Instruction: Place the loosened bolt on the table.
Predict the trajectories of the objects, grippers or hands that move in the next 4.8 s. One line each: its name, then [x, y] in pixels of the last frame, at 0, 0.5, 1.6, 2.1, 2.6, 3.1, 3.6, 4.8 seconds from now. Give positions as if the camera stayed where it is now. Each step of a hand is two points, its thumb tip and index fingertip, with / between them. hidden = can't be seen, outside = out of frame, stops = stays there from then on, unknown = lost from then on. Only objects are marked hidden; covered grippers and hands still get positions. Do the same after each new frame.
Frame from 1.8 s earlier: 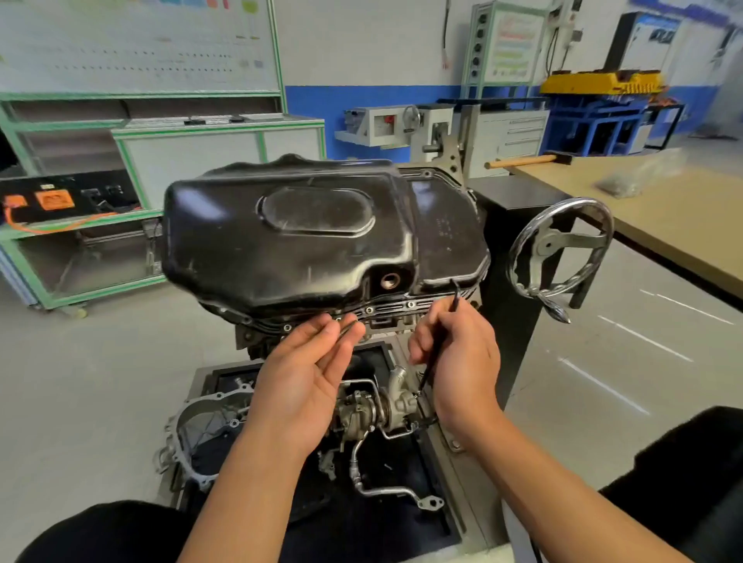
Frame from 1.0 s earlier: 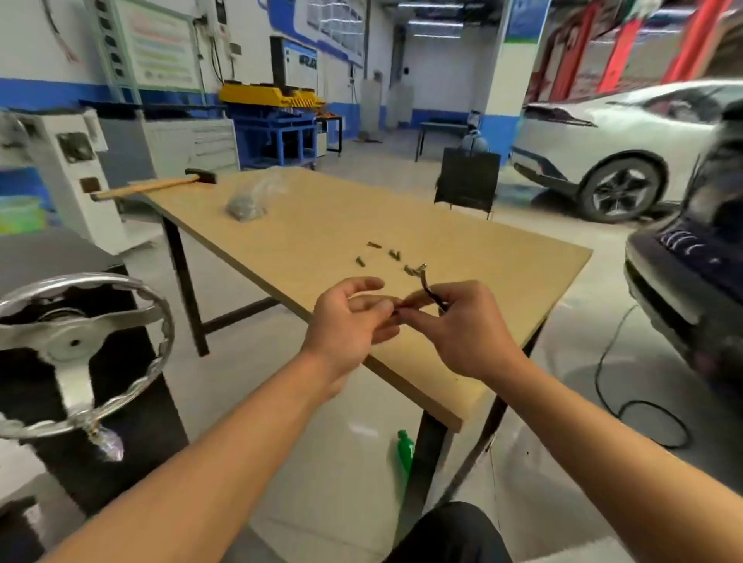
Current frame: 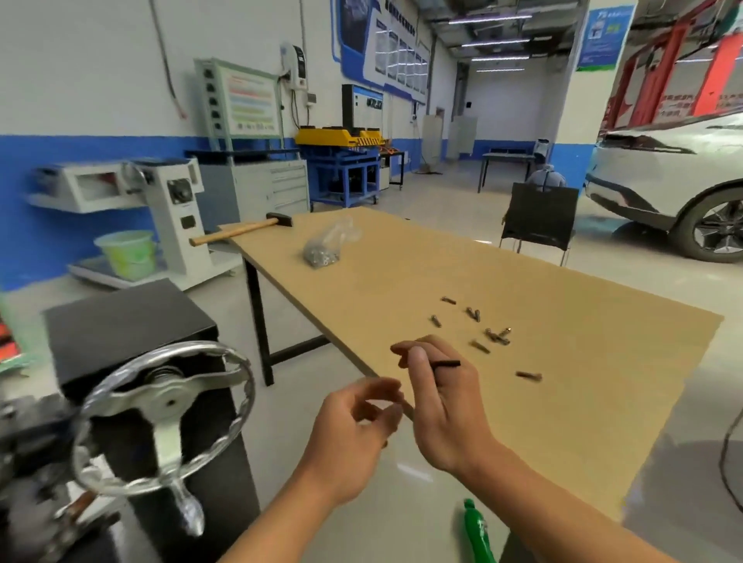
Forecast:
black L-shaped hex key: [441, 364] outside hidden hidden hidden hidden hidden hidden
left hand: [401, 403]/[410, 385] outside unknown
right hand: [417, 343]/[389, 354] outside unknown

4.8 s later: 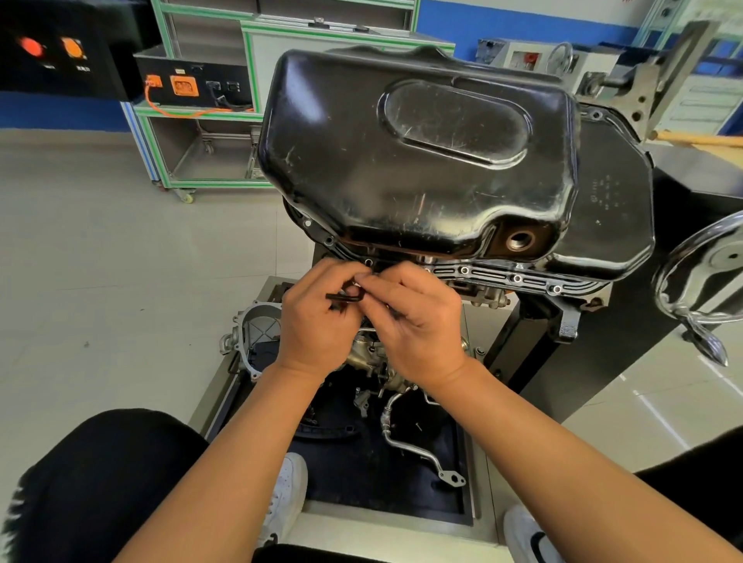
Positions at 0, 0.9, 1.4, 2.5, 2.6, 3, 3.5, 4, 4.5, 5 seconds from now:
black L-shaped hex key: [351, 296] [363, 294] [359, 305] [379, 276] [365, 289] [367, 277] [360, 283] [360, 269] [356, 290] [358, 307]
left hand: [347, 281]/[359, 267] [347, 279]/[360, 261] [350, 275]/[361, 282] [351, 273]/[365, 280] [351, 274]/[362, 282] [357, 271]/[367, 269] [360, 271]/[368, 255] [361, 270]/[366, 261] [352, 276]/[362, 264] [340, 283]/[355, 281]
right hand: [364, 286]/[362, 271] [373, 278]/[369, 266] [361, 285]/[368, 274] [376, 280]/[370, 266] [374, 282]/[373, 261] [379, 279]/[376, 259] [375, 282]/[371, 264] [375, 278]/[376, 265] [369, 281]/[373, 269] [363, 284]/[363, 271]

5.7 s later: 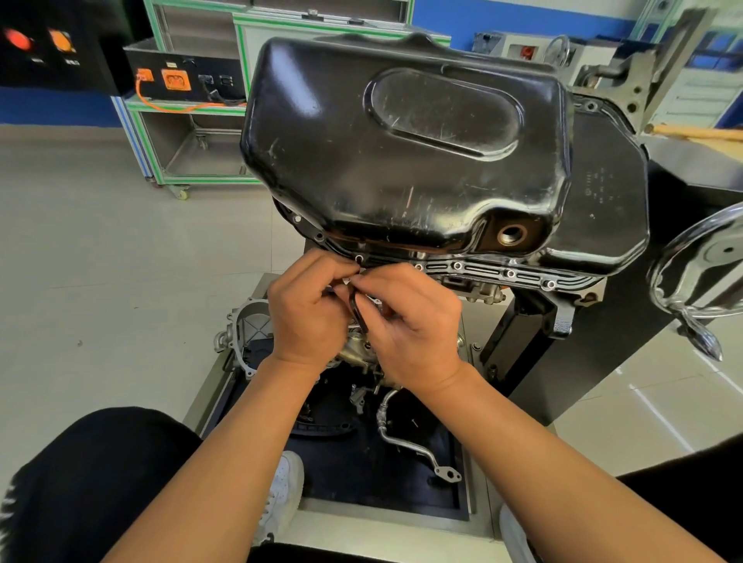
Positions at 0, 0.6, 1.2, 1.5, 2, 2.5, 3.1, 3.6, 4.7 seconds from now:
black L-shaped hex key: [354, 304] [368, 303] [360, 299] [380, 283] [365, 303] [369, 289] [370, 280] [375, 289] [381, 295]
small steel bolt: [359, 259] [359, 259] [360, 259] [360, 259] [359, 259] [366, 257] hidden hidden [346, 281]
left hand: [338, 271]/[353, 271] [341, 276]/[353, 271] [347, 274]/[355, 262] [351, 272]/[359, 252] [346, 272]/[353, 266] [350, 269]/[361, 256] [350, 266]/[357, 257] [346, 264]/[358, 249] [350, 282]/[348, 275]
right hand: [357, 284]/[358, 274] [364, 288]/[369, 272] [360, 287]/[370, 269] [365, 277]/[370, 268] [357, 286]/[367, 277] [363, 278]/[373, 264] [363, 276]/[372, 259] [371, 276]/[367, 259] [371, 282]/[373, 271]

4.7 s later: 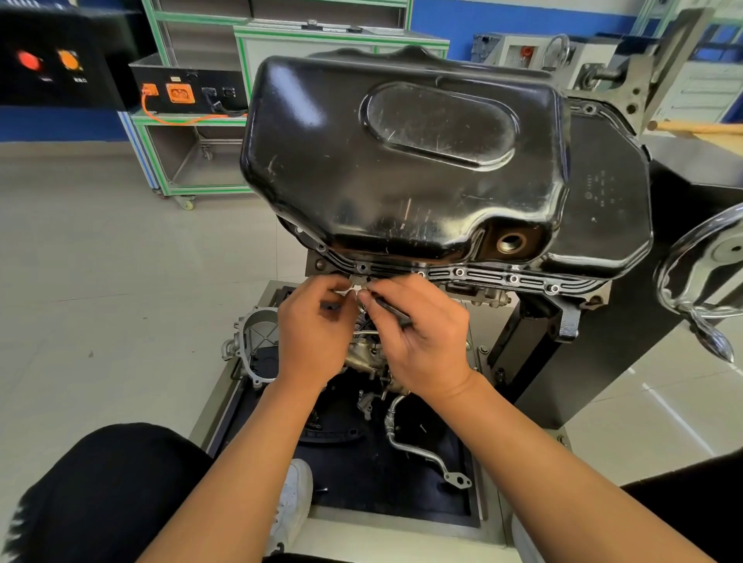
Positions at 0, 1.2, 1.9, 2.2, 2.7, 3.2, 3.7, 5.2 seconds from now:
black L-shaped hex key: [383, 304] [431, 313] [444, 297] [434, 312] [431, 306] [429, 301] [450, 308] [436, 297]
left hand: [353, 291]/[351, 284] [422, 285]/[439, 293] [438, 277]/[456, 284] [439, 280]/[458, 281] [436, 273]/[444, 282] [433, 280]/[457, 277] [437, 284]/[466, 282] [429, 282]/[451, 283]
right hand: [373, 291]/[374, 280] [424, 314]/[419, 293] [440, 294]/[451, 272] [439, 313]/[438, 292] [449, 303]/[424, 281] [437, 300]/[438, 285] [428, 301]/[445, 285] [430, 295]/[444, 279]

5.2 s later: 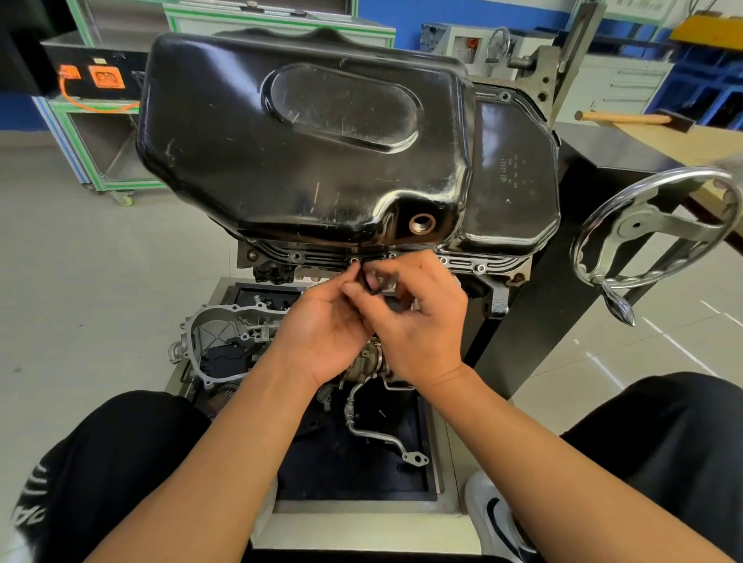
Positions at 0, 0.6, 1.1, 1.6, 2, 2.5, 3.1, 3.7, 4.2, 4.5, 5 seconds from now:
black L-shaped hex key: [366, 282] [375, 297] [361, 307] [363, 300] [357, 295] [368, 279] [372, 298] [365, 304] [360, 298] [362, 291] [380, 284]
right hand: [358, 280]/[371, 264] [348, 282]/[355, 265] [357, 282]/[352, 267] [344, 282]/[347, 267] [357, 271]/[355, 265] [354, 272]/[370, 259] [352, 279]/[353, 269] [346, 276]/[399, 234] [353, 287]/[367, 258] [395, 285]/[393, 269] [362, 287]/[374, 289]

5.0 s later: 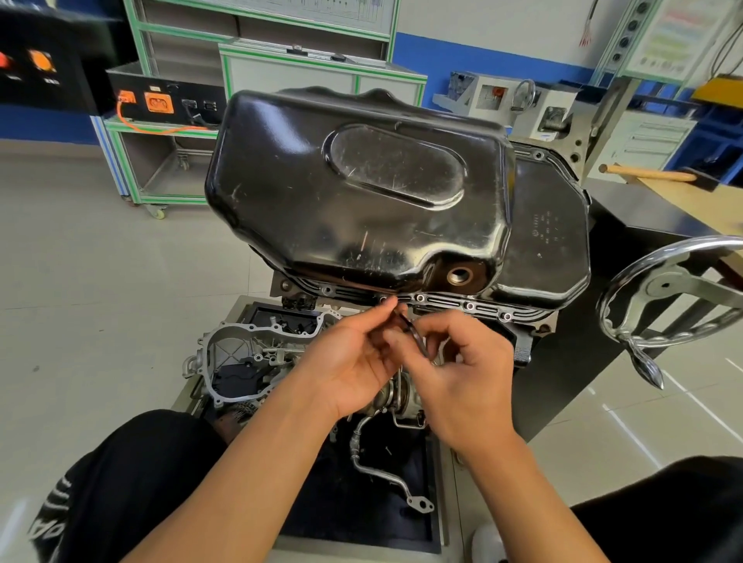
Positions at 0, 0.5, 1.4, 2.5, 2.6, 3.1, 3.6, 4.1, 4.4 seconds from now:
black L-shaped hex key: [411, 327] [404, 322] [408, 312] [399, 348] [401, 340] [405, 342] [403, 343] [391, 331] [402, 322]
right hand: [394, 329]/[405, 333] [393, 322]/[397, 316] [386, 323]/[401, 313] [392, 325]/[386, 304] [387, 325]/[393, 304] [392, 322]/[391, 302] [396, 320]/[391, 301] [398, 319]/[392, 301] [394, 318]/[402, 302]

